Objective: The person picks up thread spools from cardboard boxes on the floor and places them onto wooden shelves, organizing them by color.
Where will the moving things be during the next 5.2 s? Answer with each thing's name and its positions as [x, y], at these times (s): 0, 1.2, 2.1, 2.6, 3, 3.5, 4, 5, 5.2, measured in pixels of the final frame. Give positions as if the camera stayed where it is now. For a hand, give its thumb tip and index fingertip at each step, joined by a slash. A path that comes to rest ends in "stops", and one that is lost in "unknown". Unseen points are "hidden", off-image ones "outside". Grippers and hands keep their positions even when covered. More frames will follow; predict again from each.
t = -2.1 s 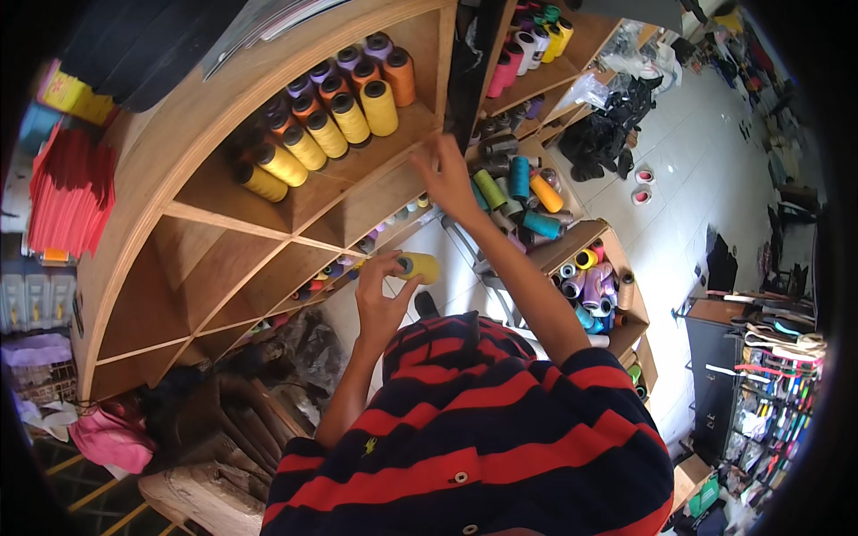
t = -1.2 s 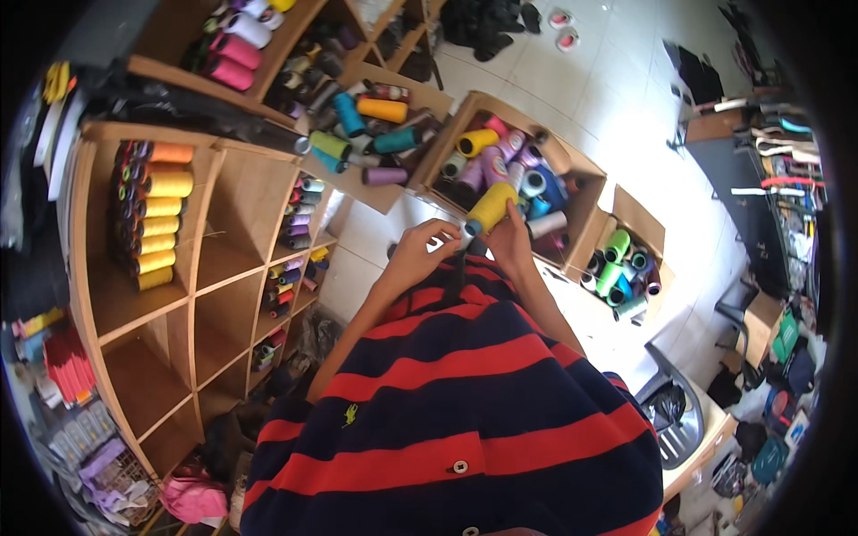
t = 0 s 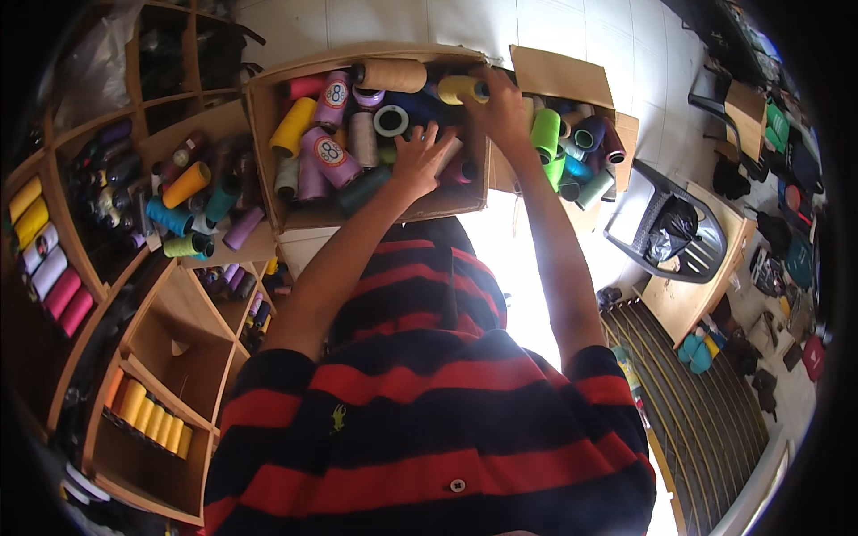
pale yellow thread spool: [460, 90] [450, 89] [448, 135] stops
orange thread spool: [446, 151] [425, 171] [421, 170] [434, 170] stops
left hand: [435, 179]/[453, 133] [404, 193]/[409, 176] [408, 196]/[414, 181] [302, 150]/[290, 129] [296, 150]/[280, 128] [299, 132]/[295, 122] [295, 159]/[294, 135] [246, 201]/[222, 186] [248, 197]/[223, 180]
right hand: [463, 96]/[473, 74] [456, 94]/[469, 70] [464, 165]/[468, 158] [431, 190]/[433, 162] [429, 193]/[438, 169] [477, 186]/[483, 164] [522, 206]/[526, 194] [313, 202]/[303, 189] [274, 213]/[270, 195]

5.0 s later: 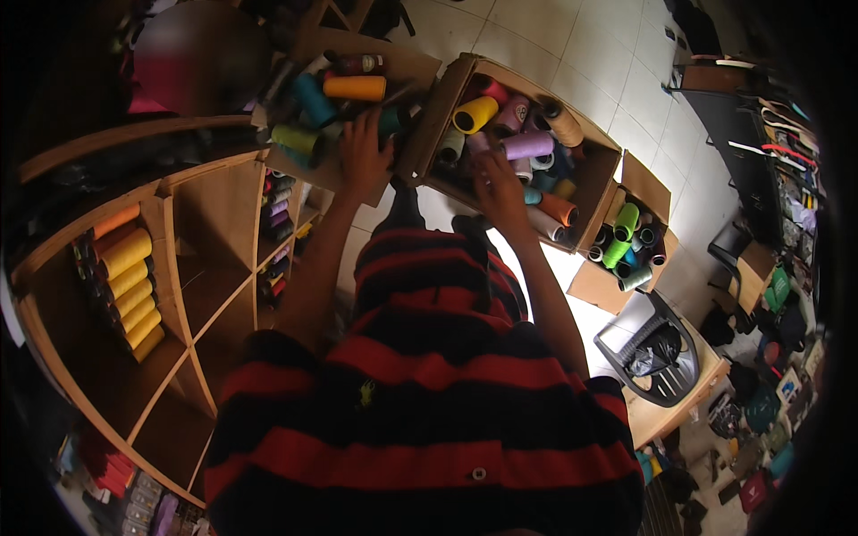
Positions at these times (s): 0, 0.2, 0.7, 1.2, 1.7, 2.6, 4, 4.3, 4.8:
dark teal thread spool: [390, 121] [393, 119] [531, 186] [563, 156] stops
bright yellow thread spool: [475, 114] [475, 114] [475, 114] [475, 114] [489, 114] [518, 132] [484, 113] stops
golden orange thread spool: [354, 88] [354, 88] [354, 88] [354, 88] [354, 88] [354, 88] [582, 177] stops
wrapped reddish thread spool: [357, 64] [357, 64] [357, 64] [357, 64] [357, 64] [357, 64] [368, 64] [358, 65] [526, 198]
left hand: [389, 141]/[382, 113] [391, 140]/[381, 110] [428, 170]/[434, 154] [380, 164]/[384, 152] [374, 172]/[380, 161] [341, 138]/[318, 108] [361, 84]/[362, 56] [353, 81]/[352, 57] [450, 167]/[452, 139]
right hand: [474, 174]/[473, 160] [429, 163]/[433, 147] [508, 204]/[526, 174] [528, 158]/[546, 149] [506, 123]/[501, 106] [529, 152]/[533, 123] [574, 181]/[588, 195] [565, 184]/[583, 185] [540, 183]/[541, 181]

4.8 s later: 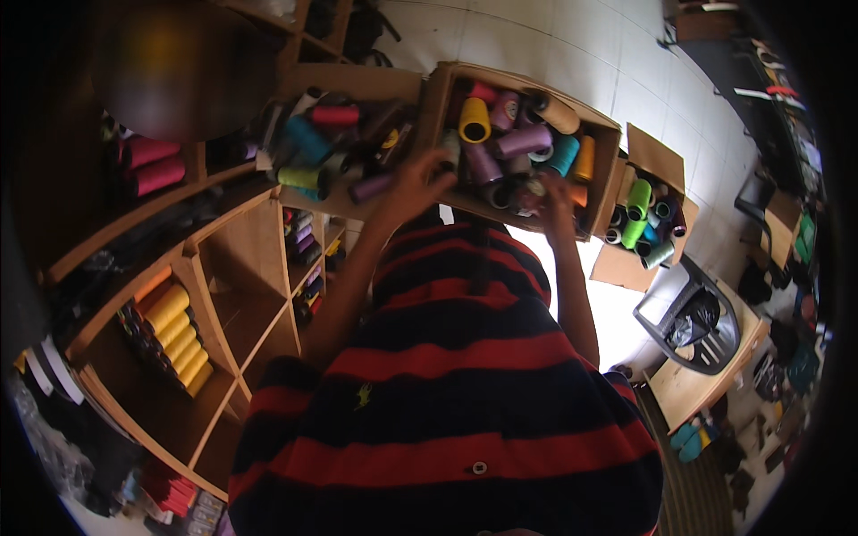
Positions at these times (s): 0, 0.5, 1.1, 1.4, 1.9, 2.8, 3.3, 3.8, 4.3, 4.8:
wrapped reddish thread spool: [531, 196] [567, 198] [560, 197] stops
bright blue thread spool: [307, 138] [314, 138] [437, 174] [469, 190] [510, 180] [513, 168] stops
mauve thread spool: [371, 186] [371, 186] [382, 181] [387, 179] [377, 182] [461, 190] stops
lime green thread spool: [302, 178] [302, 178] [302, 178] [302, 178] [302, 178] [302, 178] [320, 174] [302, 204] [292, 208] [288, 220]
left hand: [448, 182]/[446, 154] [334, 154]/[314, 111] [413, 196]/[404, 145] [380, 193]/[380, 174] [376, 195]/[369, 173] [344, 175]/[319, 169] [321, 160]/[312, 172] [310, 190]/[314, 187] [298, 195]/[302, 191] [296, 210]/[298, 203]
right hand: [543, 178]/[544, 174] [556, 183]/[587, 180] [432, 186]/[451, 162] [460, 201]/[478, 173] [518, 173]/[530, 177] [492, 201]/[492, 193] [344, 165]/[333, 149] [344, 151]/[340, 140] [342, 171]/[337, 149] [338, 182]/[341, 145]

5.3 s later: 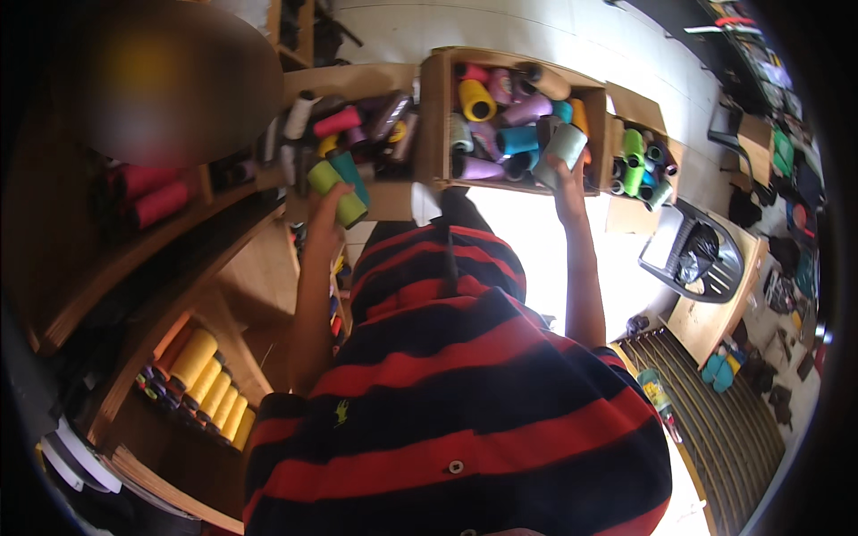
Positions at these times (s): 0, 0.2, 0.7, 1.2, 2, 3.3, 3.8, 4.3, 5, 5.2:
lime green thread spool: [337, 193] [412, 148] [480, 128] [515, 124] [499, 77] stops
teal green thread spool: [350, 176] [428, 137] [449, 134] [469, 132] stops
pale grey-green thread spool: [560, 154] [584, 139] [553, 132] [559, 123] stops
pink-red thread spool: [337, 122] [337, 122] [337, 122] [337, 122] hidden [550, 165] [568, 157] stops
cream thread spool: [299, 115] [299, 115] [299, 115] [299, 115] [295, 122] [582, 150] [581, 153] [586, 127] [588, 139] [589, 143]
pair of dark grey thread spools: [279, 149] [279, 149] [279, 149] [279, 149] [283, 150] [317, 171] [429, 131] [528, 113] [504, 101] [501, 105]
left hand: [349, 185]/[340, 173] [422, 145]/[411, 127] [485, 128]/[463, 108] [412, 146]/[393, 127] [296, 160]/[263, 148] [341, 197]/[314, 174] [452, 174]/[419, 130] [527, 144]/[519, 106] [509, 142]/[501, 115] [499, 142]/[492, 121]
right hand: [550, 158]/[562, 139] [576, 137]/[588, 133] [544, 129]/[571, 115] [482, 147]/[492, 124] [329, 135]/[300, 116] [549, 144]/[571, 152] [569, 151]/[582, 151] [575, 133]/[588, 118] [504, 82]/[502, 70] [504, 82]/[501, 67]

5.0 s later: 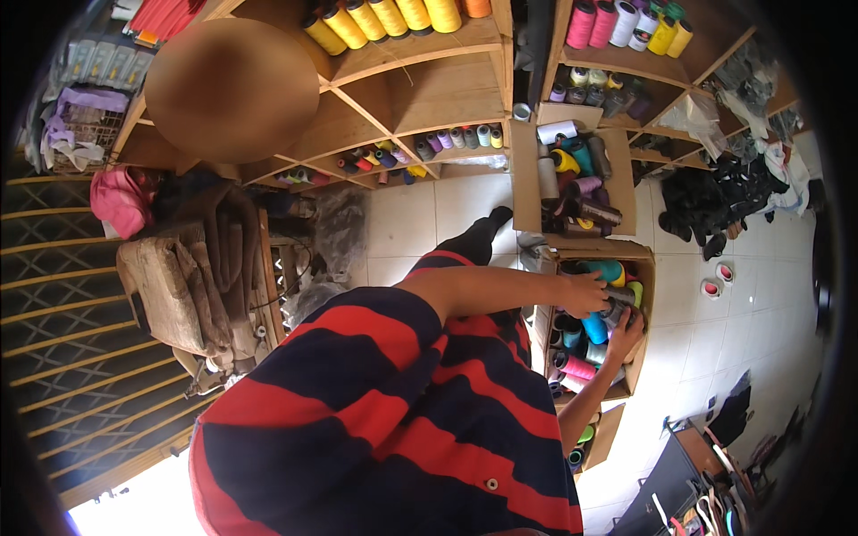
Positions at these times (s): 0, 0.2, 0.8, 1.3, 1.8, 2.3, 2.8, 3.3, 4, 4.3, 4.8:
white labelled thread spool: [556, 131] [556, 131] [556, 131] [564, 141] [557, 137] [588, 211] [580, 295] [586, 295] [597, 299] stops
wrapped brown thread spool: [599, 212] [599, 212] [599, 212] [602, 215] [596, 214] [560, 340] [559, 341] hidden hidden hidden hidden
beige-grey thread spool: [548, 178] [548, 178] [548, 178] [548, 178] [548, 178] hidden hidden hidden hidden [543, 183] [579, 176]
left hand: [582, 315]/[603, 306] [586, 305]/[601, 297] [564, 199]/[572, 193] [558, 148]/[573, 136] [553, 149]/[561, 136] [590, 210]/[601, 194] [589, 292]/[603, 284] [599, 296]/[616, 278] [545, 201]/[565, 195] [521, 186]/[548, 182] [577, 190]/[577, 182]
right hand: [627, 308]/[632, 307] [627, 307]/[634, 306] [628, 316]/[643, 318] [604, 220]/[625, 227] [591, 208]/[612, 224] [563, 344]/[563, 361] [557, 332]/[566, 351] [586, 326]/[587, 340] [595, 295]/[613, 300] [567, 214]/[592, 230] [563, 219]/[585, 231]

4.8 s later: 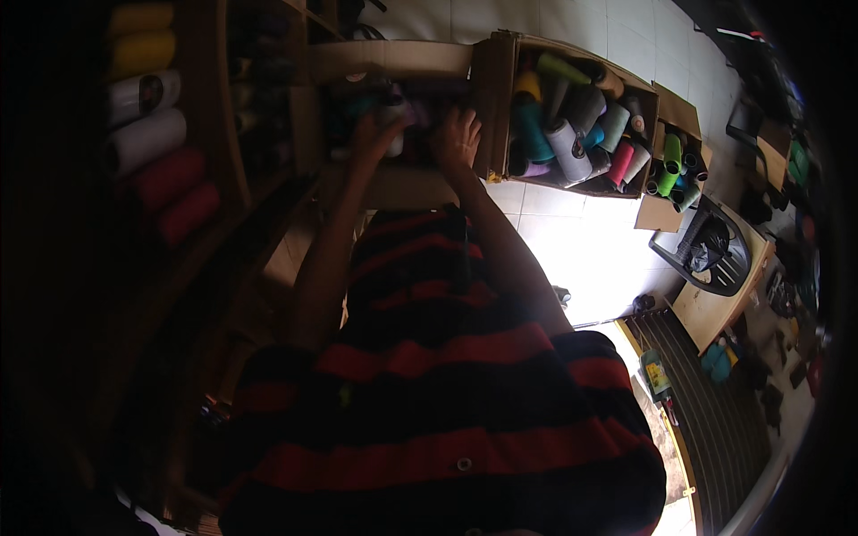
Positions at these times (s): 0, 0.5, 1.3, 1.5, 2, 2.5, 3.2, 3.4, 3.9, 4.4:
beige-grey thread spool: [393, 127] [399, 134] [415, 179] [390, 161] [401, 160] [392, 164] [355, 166] [344, 167] [323, 173] [317, 178]
deep yellow thread spool: [367, 129] [367, 129] [367, 129] [368, 128] [373, 126] [374, 124] [365, 133] [359, 136] [333, 146] [325, 147]
left hand: [407, 120]/[391, 109] [418, 155]/[394, 115] [418, 197]/[416, 164] [398, 176]/[386, 147] [418, 175]/[394, 139] [392, 182]/[388, 149] [371, 179]/[353, 156] [363, 178]/[346, 160] [341, 181]/[321, 158] [338, 182]/[310, 163]
right hand: [438, 130]/[456, 102] [436, 150]/[445, 125] [416, 138]/[424, 99] [411, 148]/[413, 116] [414, 146]/[423, 123] [417, 158]/[410, 132] [408, 168]/[407, 150] [415, 167]/[414, 150] [408, 189]/[408, 160] [418, 187]/[419, 175]

